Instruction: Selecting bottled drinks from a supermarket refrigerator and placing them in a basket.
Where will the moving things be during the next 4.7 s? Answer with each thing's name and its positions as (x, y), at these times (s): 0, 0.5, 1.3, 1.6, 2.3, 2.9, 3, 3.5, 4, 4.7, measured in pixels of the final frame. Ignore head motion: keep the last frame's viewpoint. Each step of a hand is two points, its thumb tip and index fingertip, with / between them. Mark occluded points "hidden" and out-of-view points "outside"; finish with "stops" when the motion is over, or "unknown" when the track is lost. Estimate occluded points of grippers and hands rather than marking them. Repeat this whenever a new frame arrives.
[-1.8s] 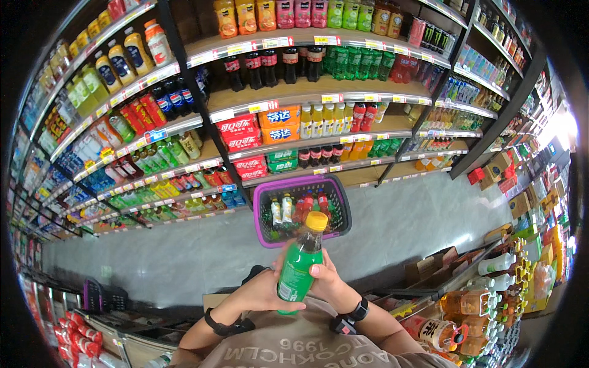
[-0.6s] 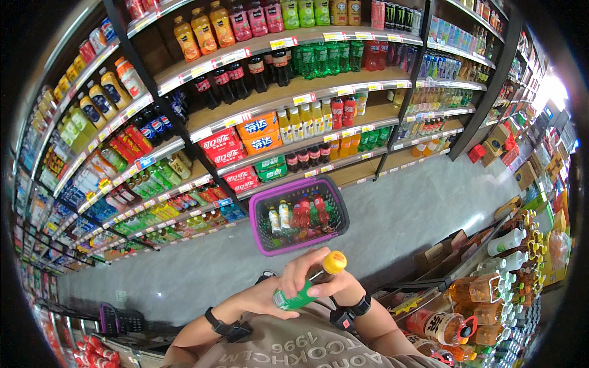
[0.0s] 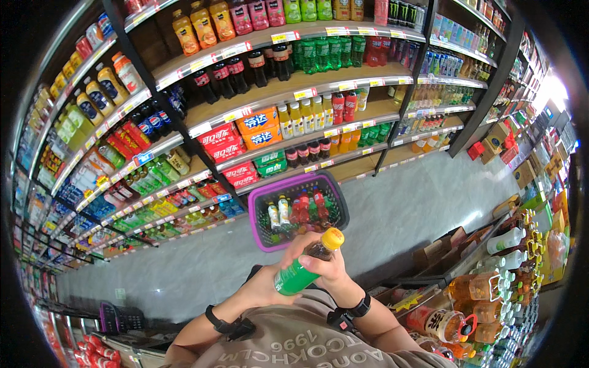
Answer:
green Sprite tea bottle with yellow cap: (306, 264) (310, 262) (307, 258) (319, 254) (314, 249) (289, 264) (290, 271) (293, 266) (294, 273) (287, 290)
left hand: (298, 295)/(300, 272) (295, 295)/(296, 270) (290, 287)/(290, 260) (300, 289)/(298, 256) (295, 277)/(292, 263) (282, 298)/(288, 290) (285, 298)/(290, 289) (290, 299)/(296, 284) (288, 304)/(293, 289) (268, 326)/(284, 308)
right hand: (302, 259)/(296, 254) (335, 263)/(307, 248) (330, 235)/(324, 240) (346, 229)/(339, 235) (325, 227)/(319, 222) (295, 256)/(287, 248) (288, 263)/(284, 255) (302, 240)/(292, 237) (334, 250)/(299, 222) (343, 300)/(297, 286)

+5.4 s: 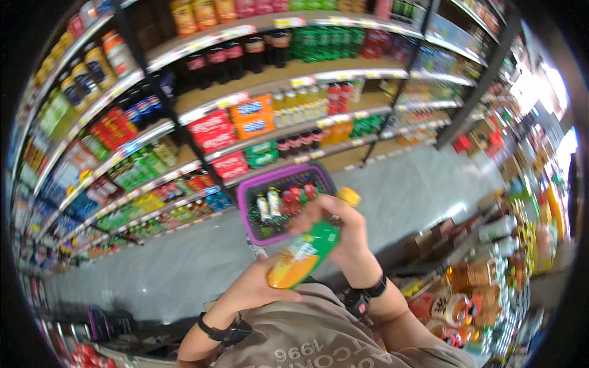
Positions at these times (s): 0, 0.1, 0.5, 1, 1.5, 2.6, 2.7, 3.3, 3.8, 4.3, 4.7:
green Sprite tea bottle with yellow cap: (310, 246) (304, 242) (287, 244) (316, 231) (343, 209) (349, 229) (349, 231) (358, 229) (328, 242) (299, 249) (276, 263)
left hand: (296, 294)/(294, 264) (291, 289)/(294, 269) (295, 312)/(285, 283) (298, 294)/(273, 292) (363, 328)/(362, 324) (363, 358)/(367, 353) (362, 359)/(366, 355) (347, 349)/(343, 344) (300, 307)/(292, 306) (238, 292)/(228, 290) (272, 318)/(262, 299)
right hand: (322, 193)/(305, 206) (336, 193)/(304, 191) (320, 239)/(282, 230) (317, 205)/(289, 216) (354, 182)/(325, 188) (366, 203)/(340, 205) (366, 205)/(340, 206) (375, 204)/(353, 204) (339, 212)/(319, 221) (303, 222)/(287, 232) (288, 253)/(264, 240)

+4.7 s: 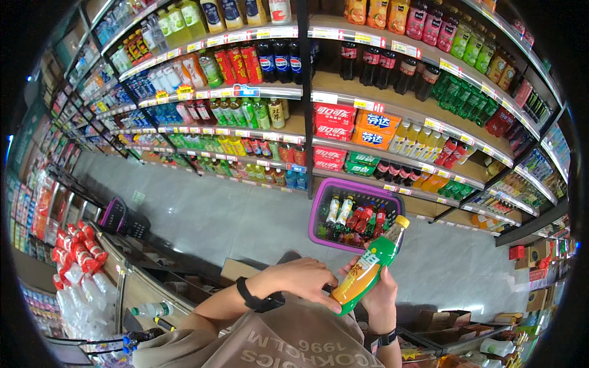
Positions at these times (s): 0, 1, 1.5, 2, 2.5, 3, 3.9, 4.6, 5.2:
green Sprite tea bottle with yellow cap: (368, 267) (369, 264) (369, 262) (355, 235) (392, 270) (375, 273) (383, 260) (373, 266) (381, 256)
left hand: (336, 309)/(330, 289) (335, 332)/(339, 309) (355, 291)/(348, 282) (357, 284)/(356, 269) (373, 307)/(374, 270) (366, 311)/(364, 278) (381, 303)/(369, 277) (357, 304)/(353, 279) (366, 302)/(360, 280)
right hand: (388, 265)/(366, 243) (371, 262)/(357, 252) (374, 270)/(374, 241) (351, 303)/(350, 272) (352, 311)/(352, 279) (355, 314)/(352, 284) (366, 312)/(361, 283) (349, 308)/(349, 280) (354, 309)/(353, 281)

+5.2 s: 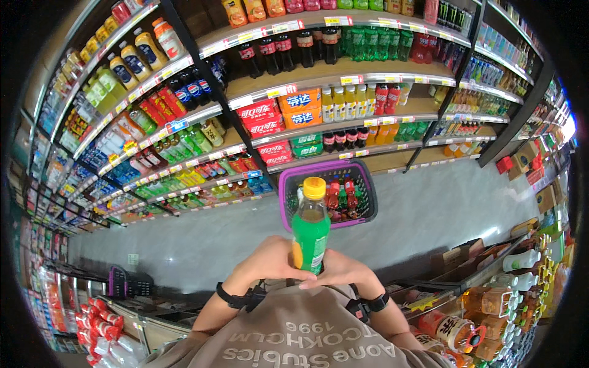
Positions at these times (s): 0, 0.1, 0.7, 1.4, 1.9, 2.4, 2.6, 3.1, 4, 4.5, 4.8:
green Sprite tea bottle with yellow cap: (310, 230) (309, 231) (289, 253) (311, 220) (266, 242) (343, 279) (329, 230) (251, 217) (253, 233) (282, 223) (288, 221)
left hand: (308, 278)/(300, 259) (308, 279)/(303, 259) (298, 285)/(298, 259) (301, 267)/(304, 249) (305, 265)/(300, 240) (301, 267)/(304, 239) (304, 247)/(295, 241) (285, 244)/(295, 235) (256, 270)/(254, 243) (279, 258)/(283, 243) (285, 256)/(289, 238)
right hand: (300, 287)/(297, 262) (301, 289)/(299, 264) (300, 289)/(295, 262) (300, 279)/(297, 258) (308, 269)/(304, 230) (294, 276)/(291, 245) (293, 256)/(291, 252) (280, 243)/(297, 230) (259, 276)/(256, 252) (284, 268)/(290, 254) (290, 258)/(294, 247)

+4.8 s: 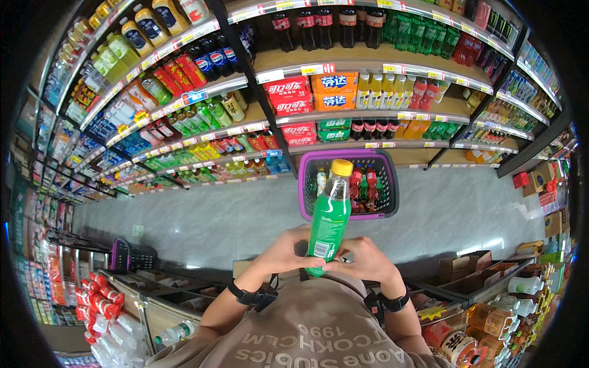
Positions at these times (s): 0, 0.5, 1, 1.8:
green Sprite tea bottle with yellow cap: (329, 219) (350, 233) (362, 237) (379, 237)
left hand: (324, 261)/(329, 238) (323, 251)/(329, 228) (322, 281)/(337, 244) (327, 277)/(352, 246)
right hand: (328, 262)/(332, 249) (336, 256)/(338, 231) (355, 265)/(355, 229) (376, 263)/(362, 233)

